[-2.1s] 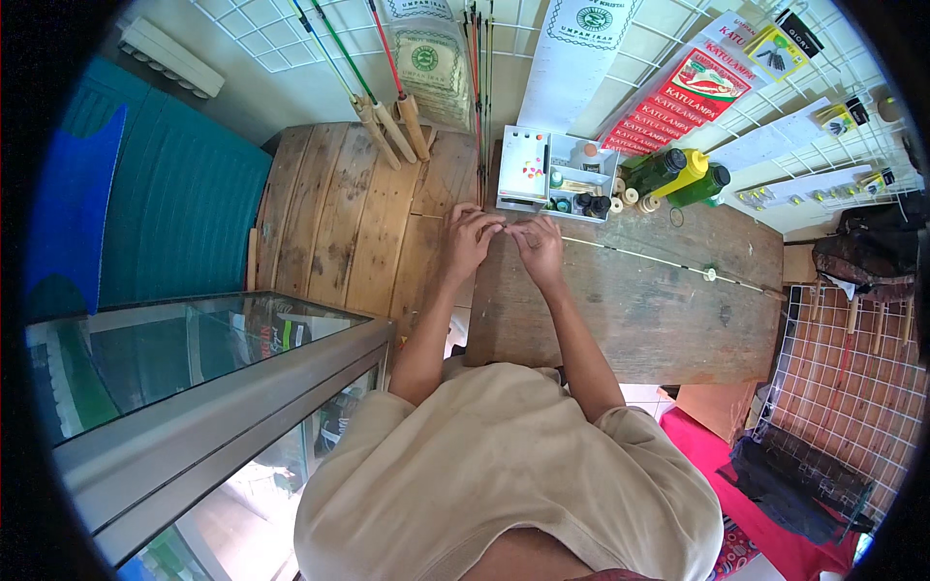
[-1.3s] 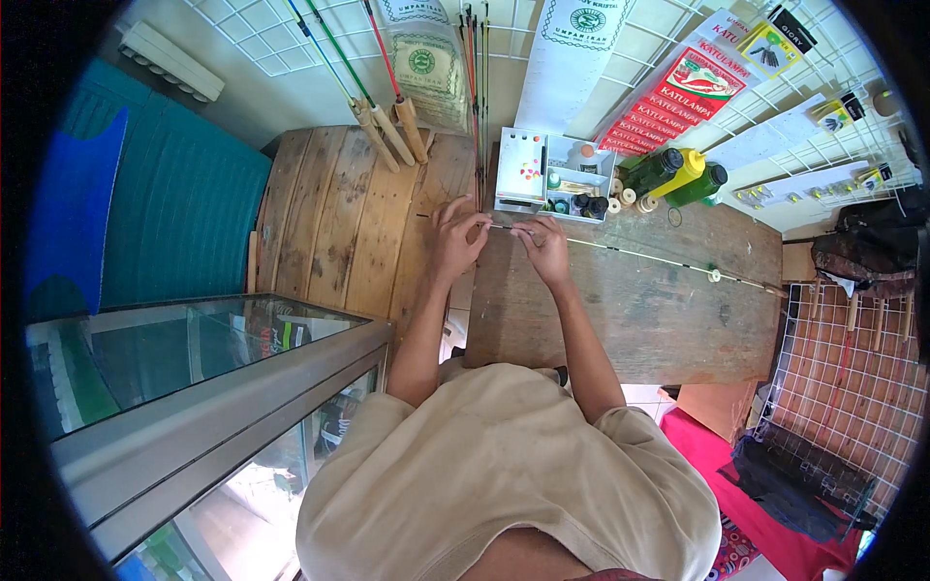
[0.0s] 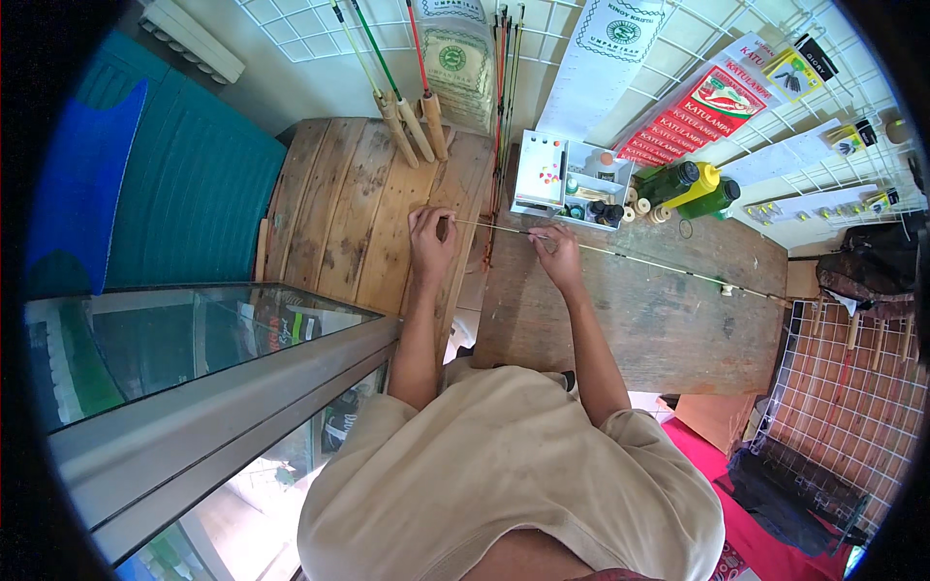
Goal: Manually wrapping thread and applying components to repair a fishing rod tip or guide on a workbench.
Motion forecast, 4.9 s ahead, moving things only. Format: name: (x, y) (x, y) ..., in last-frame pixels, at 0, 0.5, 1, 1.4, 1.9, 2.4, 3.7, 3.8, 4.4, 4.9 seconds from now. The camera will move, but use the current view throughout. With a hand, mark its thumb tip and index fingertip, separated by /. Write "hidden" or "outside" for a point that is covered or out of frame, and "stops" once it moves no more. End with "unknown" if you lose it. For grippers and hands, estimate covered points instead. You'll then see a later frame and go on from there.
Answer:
right hand: (531, 240)/(531, 232) (516, 231)/(522, 217) (469, 220)/(465, 206) (469, 217)/(468, 208) (468, 218)/(467, 211) (460, 219)/(461, 212) stops

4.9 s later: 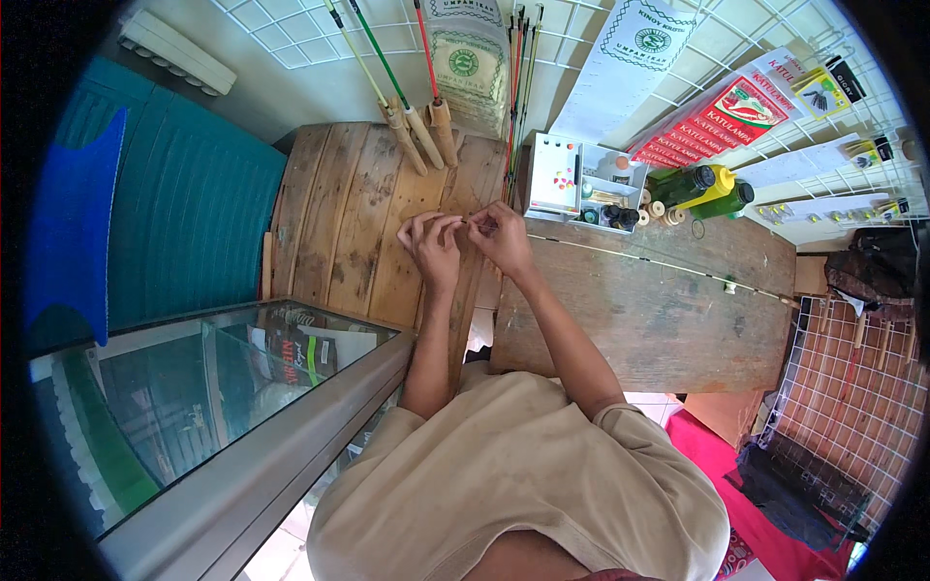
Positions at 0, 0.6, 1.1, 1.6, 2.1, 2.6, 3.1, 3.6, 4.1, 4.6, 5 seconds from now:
left hand: (452, 226)/(454, 219) (457, 224)/(454, 217) (459, 221)/(455, 218) (438, 213)/(435, 211) (448, 211)/(447, 207) (453, 211)/(450, 205) (461, 214)/(455, 202) (464, 218)/(460, 211) (490, 215)/(491, 202) (504, 205)/(506, 195) (506, 203)/(509, 194)
right hand: (471, 226)/(477, 221) (475, 225)/(472, 216) (475, 228)/(473, 219) (473, 230)/(472, 219) (474, 233)/(473, 223) (471, 232)/(470, 216) (470, 216)/(468, 207) (482, 208)/(479, 203) (500, 205)/(495, 200) (567, 199)/(566, 188) (564, 196)/(561, 183)

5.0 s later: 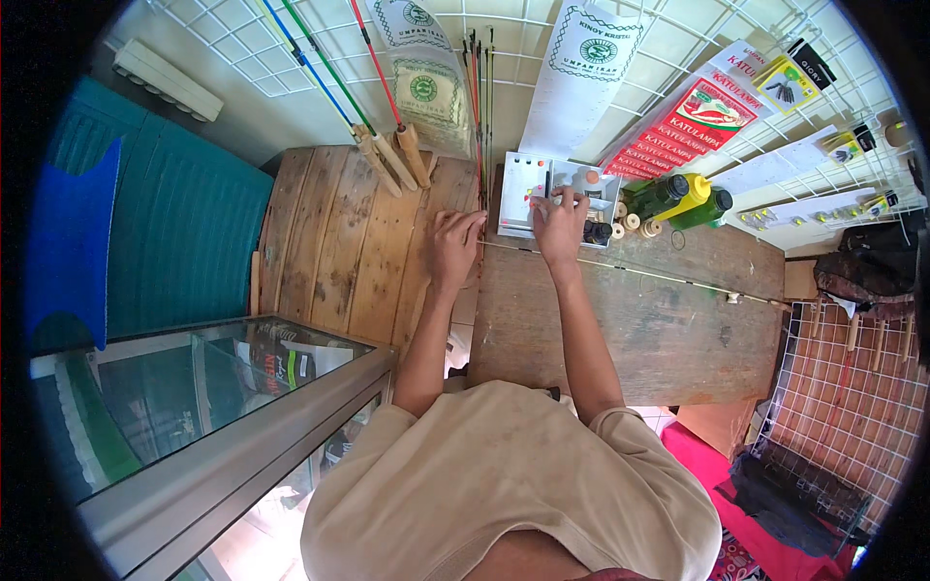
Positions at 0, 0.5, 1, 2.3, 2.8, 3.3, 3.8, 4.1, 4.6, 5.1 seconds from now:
small orange bead: (527, 198) (525, 200) (508, 218) hidden hidden (491, 217) (491, 216) (491, 217) (500, 215) (506, 216)
left hand: (479, 222)/(482, 213) (479, 222)/(481, 212) (480, 224)/(478, 218) (418, 202)/(418, 198) (420, 201)/(421, 195) (457, 214)/(456, 210) (475, 226)/(472, 221) (479, 227)/(478, 222) (488, 230)/(484, 222) (487, 226)/(487, 217)
right hand: (539, 213)/(536, 199) (527, 211)/(531, 202) (506, 223)/(508, 216) (476, 238)/(472, 228) (486, 245)/(484, 237) (489, 223)/(490, 212) (491, 219)/(491, 209) (489, 222)/(491, 211) (499, 219)/(500, 207) (507, 224)/(508, 208)

